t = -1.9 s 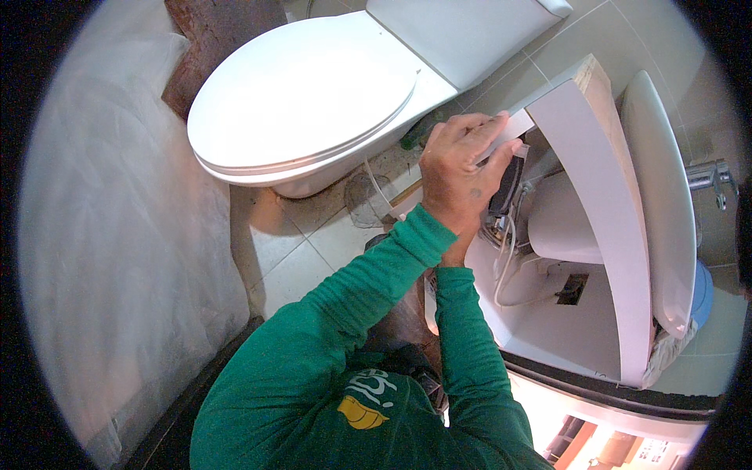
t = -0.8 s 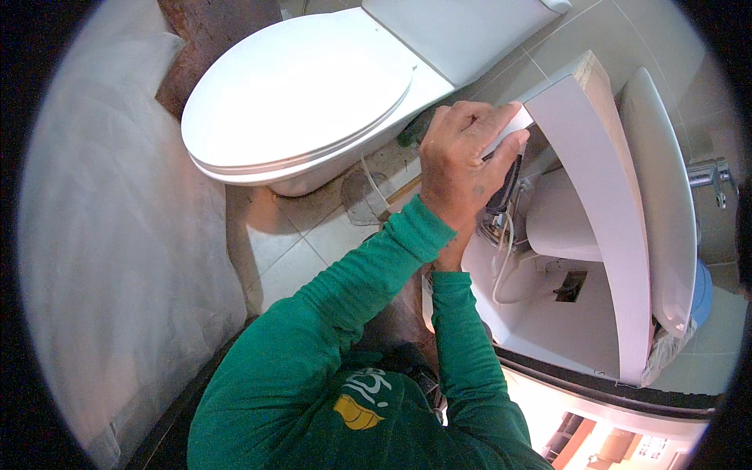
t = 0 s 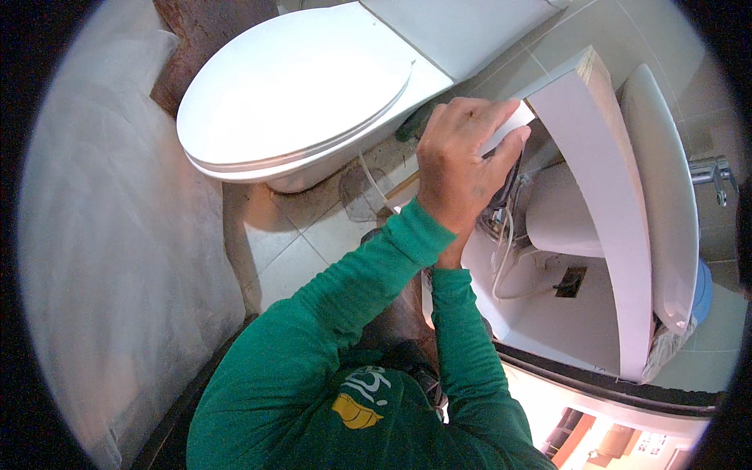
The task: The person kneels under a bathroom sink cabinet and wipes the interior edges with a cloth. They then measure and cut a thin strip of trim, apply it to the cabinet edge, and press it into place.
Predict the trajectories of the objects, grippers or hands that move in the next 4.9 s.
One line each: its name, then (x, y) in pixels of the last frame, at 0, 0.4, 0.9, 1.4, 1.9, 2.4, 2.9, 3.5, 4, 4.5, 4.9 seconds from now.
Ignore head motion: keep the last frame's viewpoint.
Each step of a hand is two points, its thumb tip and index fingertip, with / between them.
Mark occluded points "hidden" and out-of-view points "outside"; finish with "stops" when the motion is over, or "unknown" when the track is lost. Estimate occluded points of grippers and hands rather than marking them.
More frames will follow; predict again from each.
thin white trim strip: (499, 134) (498, 132) (500, 129) (504, 130) (503, 126) (503, 124) (504, 126) (495, 123) (474, 119) (479, 118) (481, 119)
left hand: (517, 134)/(511, 107) (519, 132)/(512, 104) (522, 129)/(511, 100) (524, 128)/(515, 100) (524, 125)/(515, 99) (525, 123)/(518, 98) (528, 128)/(513, 96) (518, 124)/(508, 98) (513, 113)/(500, 92) (519, 119)/(506, 95) (518, 117)/(504, 94)
right hand: (440, 195)/(444, 180) (436, 193)/(445, 179) (444, 193)/(450, 176) (442, 196)/(445, 179) (444, 193)/(445, 178) (434, 185)/(438, 180) (435, 187)/(441, 181) (438, 186)/(446, 169) (419, 180)/(430, 175) (438, 183)/(438, 177) (445, 183)/(445, 176)

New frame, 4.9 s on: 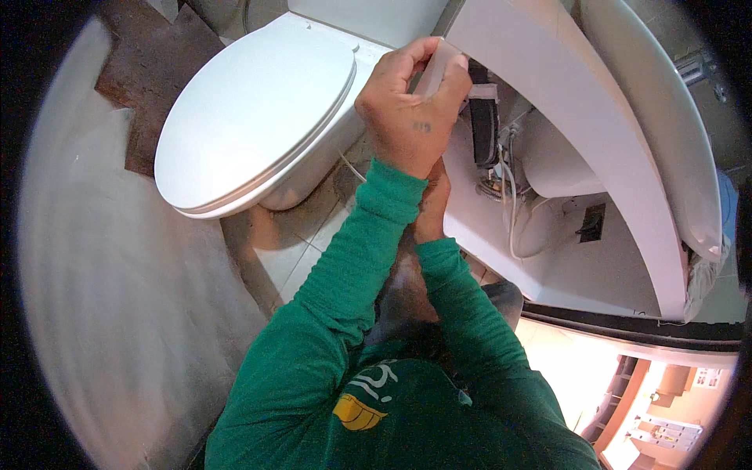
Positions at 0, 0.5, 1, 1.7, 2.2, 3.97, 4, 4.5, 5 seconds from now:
thin white trim strip: (429, 80) (418, 71) (413, 64) (426, 89) (454, 79) (407, 99) (406, 94) (396, 113) (399, 109)
left hand: (457, 64)/(434, 45) (447, 61)/(425, 46) (457, 57)/(435, 42) (441, 76)/(421, 53) (460, 70)/(441, 48) (440, 90)/(412, 71) (443, 88)/(414, 67) (427, 54)/(410, 40) (430, 49)/(408, 37)
right hand: (421, 156)/(419, 148) (388, 161)/(396, 157) (386, 156)/(397, 157) (395, 156)/(402, 155) (431, 166)/(426, 151) (390, 159)/(398, 155) (388, 157)/(396, 155) (382, 157)/(390, 155) (379, 156)/(391, 155)

